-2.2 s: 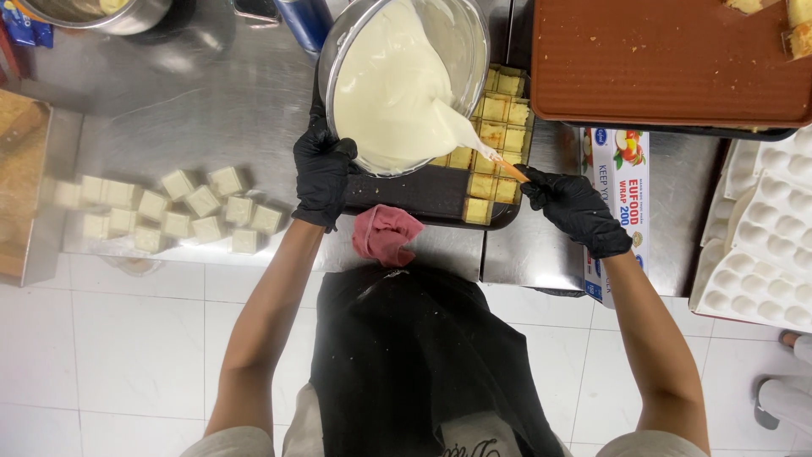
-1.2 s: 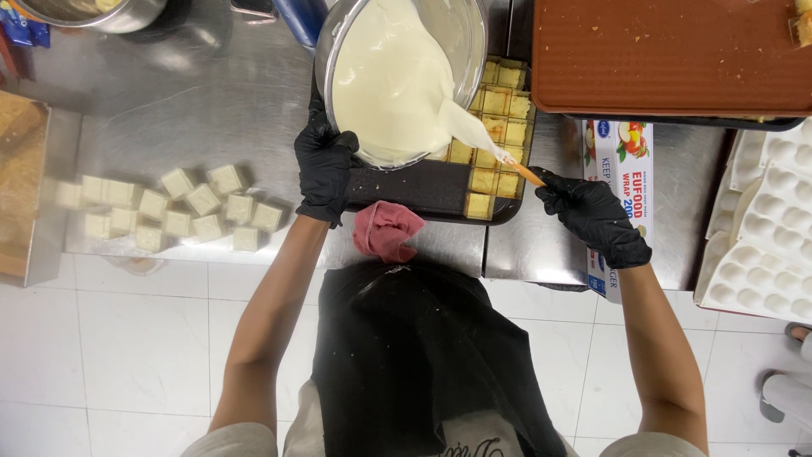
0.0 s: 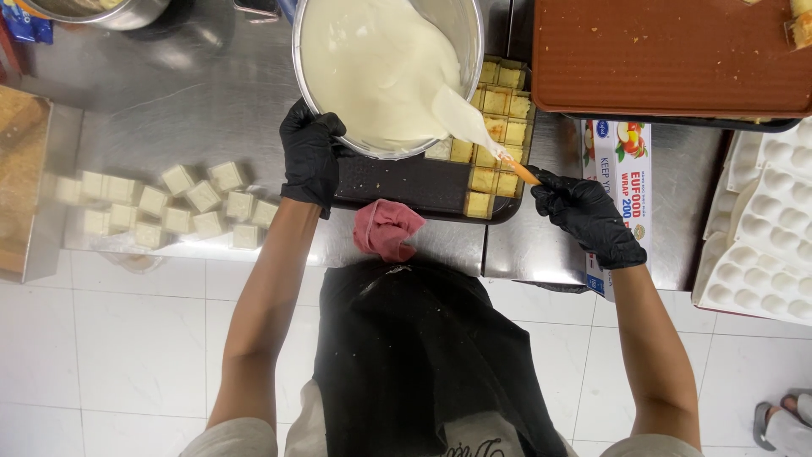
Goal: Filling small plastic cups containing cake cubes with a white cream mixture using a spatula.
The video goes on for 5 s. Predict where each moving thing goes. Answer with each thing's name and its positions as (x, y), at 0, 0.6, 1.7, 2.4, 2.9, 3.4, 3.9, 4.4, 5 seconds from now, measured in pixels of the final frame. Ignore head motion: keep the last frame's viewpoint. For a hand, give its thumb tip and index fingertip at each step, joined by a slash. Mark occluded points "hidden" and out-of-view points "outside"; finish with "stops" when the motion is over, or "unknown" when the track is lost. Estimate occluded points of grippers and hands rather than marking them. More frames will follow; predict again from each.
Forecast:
steel mixing bowl of white cream: (388, 63) (411, 74) (413, 76) (412, 74) (410, 73) (403, 71) (403, 63) (417, 50) (418, 49)
white spatula with orange handle: (490, 143) (506, 104) (497, 145) (502, 150) (514, 144) (508, 137) (511, 114) (495, 107) (508, 99)
left hand: (337, 121)/(332, 102) (355, 139)/(347, 120) (360, 137)/(338, 103) (366, 140)/(337, 97) (365, 132)/(350, 102) (356, 134)/(353, 114) (357, 126)/(351, 102) (363, 116)/(344, 75) (369, 116)/(347, 73)
right hand: (540, 201)/(530, 176) (554, 164)/(551, 134) (546, 196)/(537, 170) (554, 202)/(545, 181) (564, 201)/(556, 177) (558, 191)/(548, 169) (563, 175)/(556, 151) (548, 156)/(540, 140) (554, 158)/(550, 134)

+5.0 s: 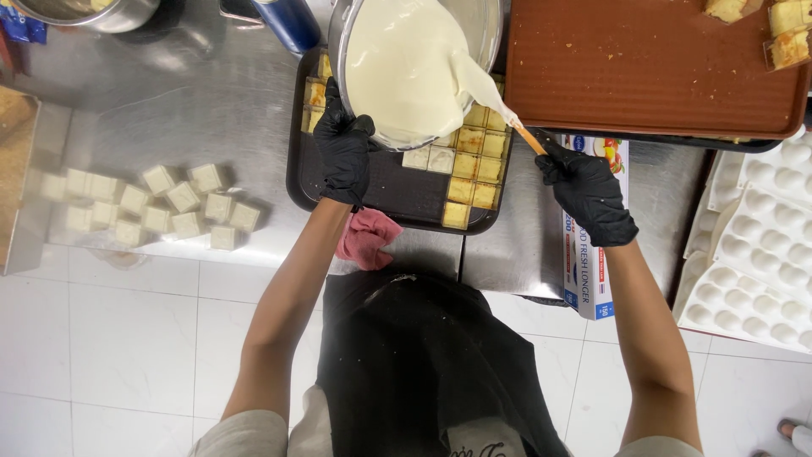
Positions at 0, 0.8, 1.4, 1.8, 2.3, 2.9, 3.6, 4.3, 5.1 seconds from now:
steel mixing bowl of white cream: (415, 58) (416, 56) (413, 56) (410, 54) (396, 49) (394, 51) (390, 52) (387, 53) (378, 51)
white spatula with orange handle: (502, 109) (492, 132) (497, 134) (505, 144) (490, 127) (472, 114) (471, 97) (473, 119) (476, 129)
left hand: (365, 122)/(345, 79) (362, 112)/(343, 76) (369, 116)/(339, 75) (368, 111)/(353, 78) (353, 112)/(345, 90) (355, 118)/(349, 90) (352, 118)/(337, 84) (348, 120)/(317, 72) (341, 113)/(323, 75)
right hand: (546, 168)/(543, 145) (542, 182)/(537, 169) (547, 187)/(540, 172) (552, 198)/(549, 183) (544, 185)/(536, 164) (519, 152)/(515, 141) (513, 139)/(511, 123) (523, 167)/(518, 156) (526, 180)/(523, 169)

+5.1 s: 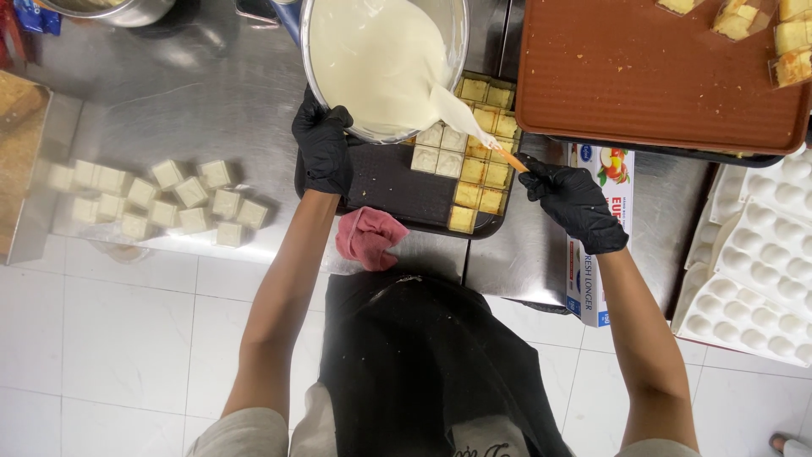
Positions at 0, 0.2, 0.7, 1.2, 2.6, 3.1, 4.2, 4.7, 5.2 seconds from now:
steel mixing bowl of white cream: (384, 53) (377, 53) (371, 49) (366, 46) (383, 44) (381, 47) (371, 38) (371, 34) (361, 37)
white spatula with orange handle: (480, 135) (483, 139) (473, 158) (467, 135) (441, 121) (445, 131) (449, 140) (457, 129) (446, 101)
left hand: (345, 114)/(328, 76) (340, 111)/(333, 91) (336, 109)/(327, 88) (327, 110)/(318, 91) (338, 106)/(303, 56) (336, 101)/(310, 60) (327, 95)/(304, 60) (324, 90)/(303, 51) (302, 92)/(293, 72)
right hand: (527, 187)/(525, 175) (534, 193)/(525, 177) (509, 213)/(507, 190) (508, 196)/(508, 170) (464, 171)/(466, 160) (471, 188)/(478, 173) (472, 196)/(478, 180) (485, 190)/(486, 178) (477, 166)/(480, 143)

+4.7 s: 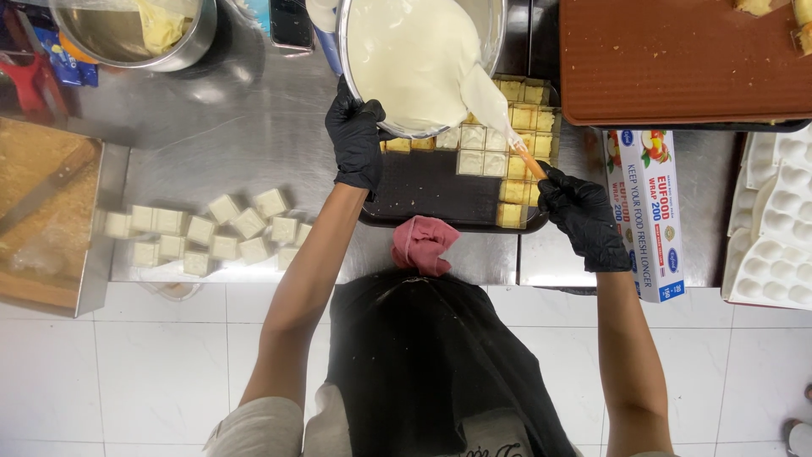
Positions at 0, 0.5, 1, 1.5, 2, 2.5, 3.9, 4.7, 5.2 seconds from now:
steel mixing bowl of white cream: (421, 48) (415, 52) (406, 57) (403, 59) (403, 57) (400, 56) (402, 43) (387, 29) (302, 99)
white spatula with orange handle: (509, 132) (500, 106) (475, 119) (484, 127) (478, 135) (480, 136) (518, 163) (501, 149) (466, 156)
left hand: (376, 106)/(356, 71) (357, 109)/(350, 91) (362, 126)/(342, 90) (359, 125)/(353, 107) (362, 124)/(354, 102) (358, 120)/(338, 85) (352, 106)/(325, 68) (338, 105)/(328, 82) (263, 188)/(260, 169)
right hand: (543, 189)/(541, 176) (536, 165)/(536, 143) (509, 160)/(507, 141) (524, 176)/(520, 157) (514, 182)/(514, 162) (515, 184)/(517, 162) (556, 203)/(547, 195) (568, 193)/(555, 187) (510, 223)/(508, 199)

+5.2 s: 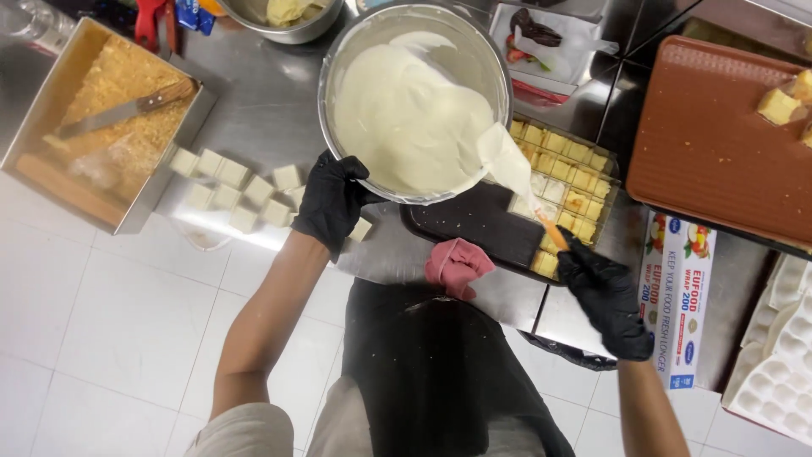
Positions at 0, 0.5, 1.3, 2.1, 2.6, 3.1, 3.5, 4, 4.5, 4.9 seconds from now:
steel mixing bowl of white cream: (415, 102) (384, 116) (344, 115) (337, 107) stops
white spatula with orange handle: (528, 197) (445, 180) (368, 136) stops
square plastic cup with cream: (520, 206) (520, 206) (520, 206) (520, 206) (522, 221) (486, 236) (470, 225) (462, 220) (466, 221) (451, 220)
left hand: (361, 166)/(363, 148) (345, 180)/(342, 163) (305, 172)/(312, 160) (406, 250)/(408, 237) (451, 273)/(447, 258) (486, 247)/(486, 221) (473, 237)/(468, 204) (466, 235)/(458, 202) (469, 237)/(463, 204) (453, 233)/(445, 201)
right hand: (559, 266)/(562, 245) (505, 241)/(483, 198) (493, 183)/(479, 159) (525, 254)/(539, 233) (531, 236)/(531, 217) (515, 278)/(531, 261) (488, 311)/(485, 291) (481, 307)/(485, 294) stops

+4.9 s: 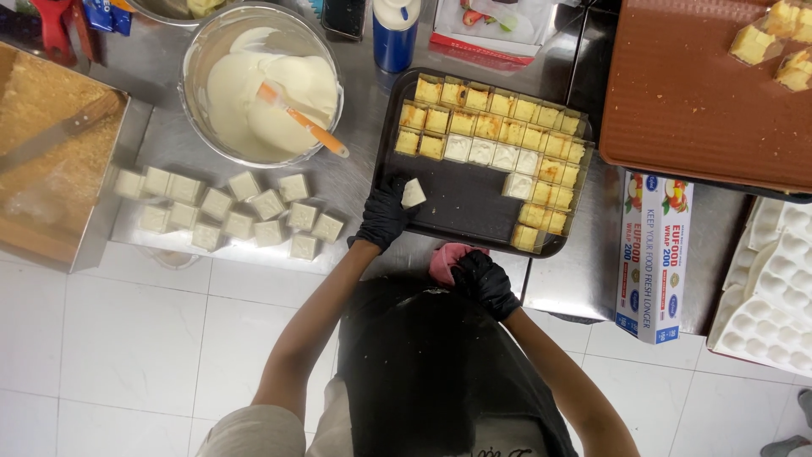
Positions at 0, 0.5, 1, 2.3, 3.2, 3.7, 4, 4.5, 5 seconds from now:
square plastic cup with cream: (412, 193) (382, 179) (344, 178) stops
square plastic cup with cream: (518, 187) (518, 187) (496, 199) (433, 197) (393, 200) (355, 195) (348, 195) stops
square plastic cup with cream: (528, 163) (528, 163) (528, 163) (528, 163) (528, 163) (514, 180) (507, 201) (460, 212) (454, 201)
left hand: (417, 206)/(404, 174) (385, 190)/(369, 155) (431, 222)/(418, 179) (432, 216)/(434, 175) (399, 217)/(386, 186) (362, 213)/(341, 184) (396, 210)/(389, 178) (452, 228)/(456, 198) (452, 216)/(446, 183)
right hand: (456, 273)/(460, 261) (485, 247)/(494, 229) (504, 215)/(507, 203) (457, 278)/(462, 261) (530, 194)/(543, 174) (517, 196)/(520, 179) (522, 210)/(533, 183) (473, 241)/(497, 205) (461, 286)/(459, 264)

